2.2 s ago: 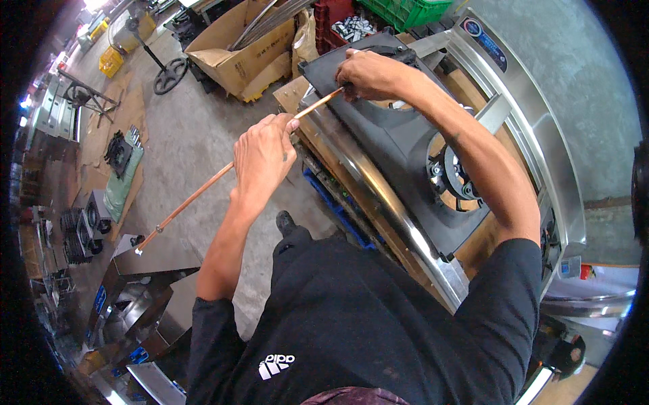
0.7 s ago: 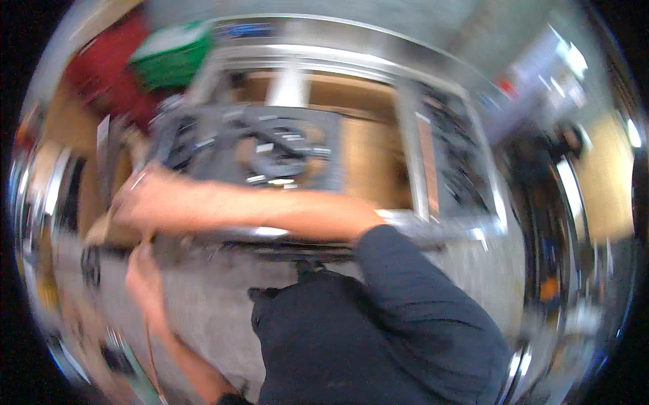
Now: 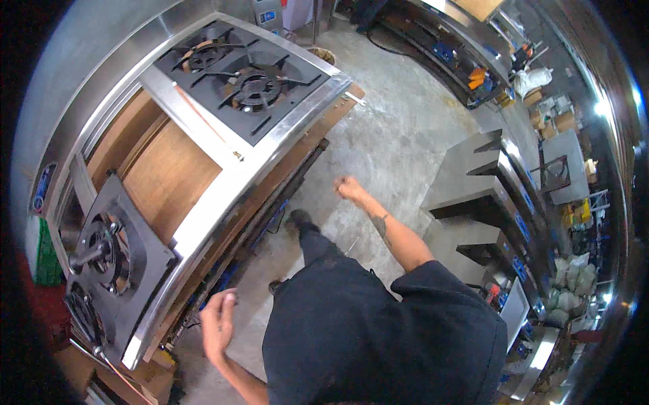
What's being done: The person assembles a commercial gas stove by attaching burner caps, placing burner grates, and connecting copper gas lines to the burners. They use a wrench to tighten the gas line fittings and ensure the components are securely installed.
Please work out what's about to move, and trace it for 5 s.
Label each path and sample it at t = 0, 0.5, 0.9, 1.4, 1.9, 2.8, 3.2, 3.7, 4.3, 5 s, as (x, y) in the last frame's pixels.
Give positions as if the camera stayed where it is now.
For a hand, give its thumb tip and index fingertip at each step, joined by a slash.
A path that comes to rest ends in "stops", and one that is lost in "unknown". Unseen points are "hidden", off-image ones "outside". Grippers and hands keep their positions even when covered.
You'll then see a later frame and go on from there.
long combination wrench: (354, 97) (354, 97) (344, 93) (373, 90) (349, 175) (241, 353) (198, 366) (183, 350) (121, 358) (82, 356)
short open-end wrench: hidden (330, 103) (318, 104) (331, 136) (352, 193) hidden (115, 369) (103, 345) (102, 336) (100, 331)
left hand: (230, 296)/(233, 293) (355, 125)/(350, 130) (327, 105)/(323, 110) (349, 82)/(342, 84) (349, 195)/(340, 194) outside (119, 374)/(115, 368) (107, 349)/(103, 343) (106, 342)/(102, 337) (107, 342)/(102, 332)
right hand: (333, 185)/(333, 186) (355, 114)/(359, 106) (348, 116)/(351, 110) (377, 111)/(372, 113) (358, 176)/(353, 179) (245, 329)/(250, 328) (212, 340)/(208, 336) (202, 325)/(199, 322) (134, 326)/(129, 322) (78, 346)/(81, 337)

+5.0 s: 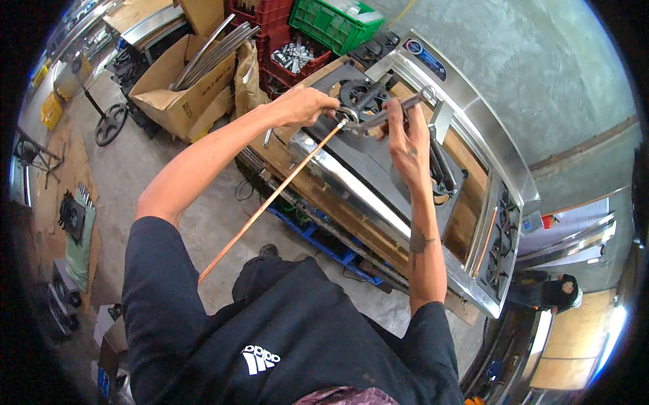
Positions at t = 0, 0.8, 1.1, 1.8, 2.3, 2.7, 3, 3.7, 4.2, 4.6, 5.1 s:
long combination wrench: (393, 109) (383, 130) (388, 133) (386, 125) (373, 109) (356, 103) (349, 111) (374, 142) (370, 138) (366, 139) (357, 149)
short open-end wrench: (336, 109) (335, 111) (336, 110) (333, 112) (334, 114) (334, 114) (334, 113) (333, 112) (335, 112) (329, 118) (328, 120)
left hand: (316, 110)/(330, 109) (317, 113)/(331, 110) (316, 112)/(330, 111) (312, 115)/(327, 112) (314, 115)/(330, 111) (313, 115)/(329, 112) (314, 115)/(328, 114) (314, 113)/(327, 112) (318, 117)/(327, 111) (316, 122)/(319, 118) (317, 124)/(314, 119)
right hand: (391, 103)/(386, 108) (388, 125)/(378, 125) (398, 134)/(397, 131) (398, 140)/(395, 131) (396, 121)/(390, 110) (379, 101)/(374, 95) (365, 103)/(363, 98) (380, 148)/(381, 146) (379, 156)/(380, 149) (366, 145)/(374, 150) (357, 156)/(366, 159)

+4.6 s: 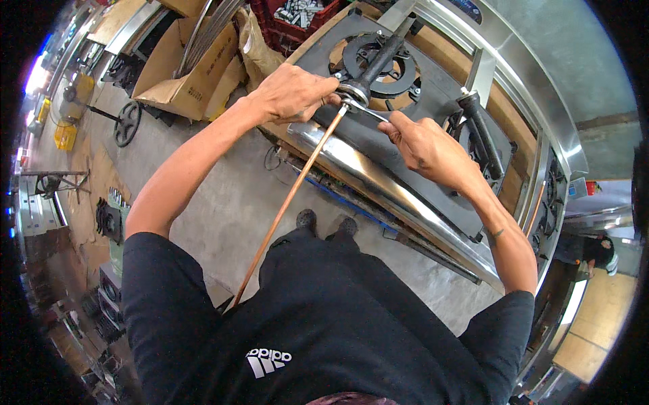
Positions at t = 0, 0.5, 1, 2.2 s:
long combination wrench: (384, 119) (377, 127) (401, 118) (395, 237)
left hand: (321, 99)/(323, 93) (322, 101)/(318, 96) (324, 94)/(323, 91) (302, 69)/(316, 67)
right hand: (385, 129)/(398, 132) (377, 137)/(390, 139) (420, 136)/(413, 127) (399, 246)/(398, 243)

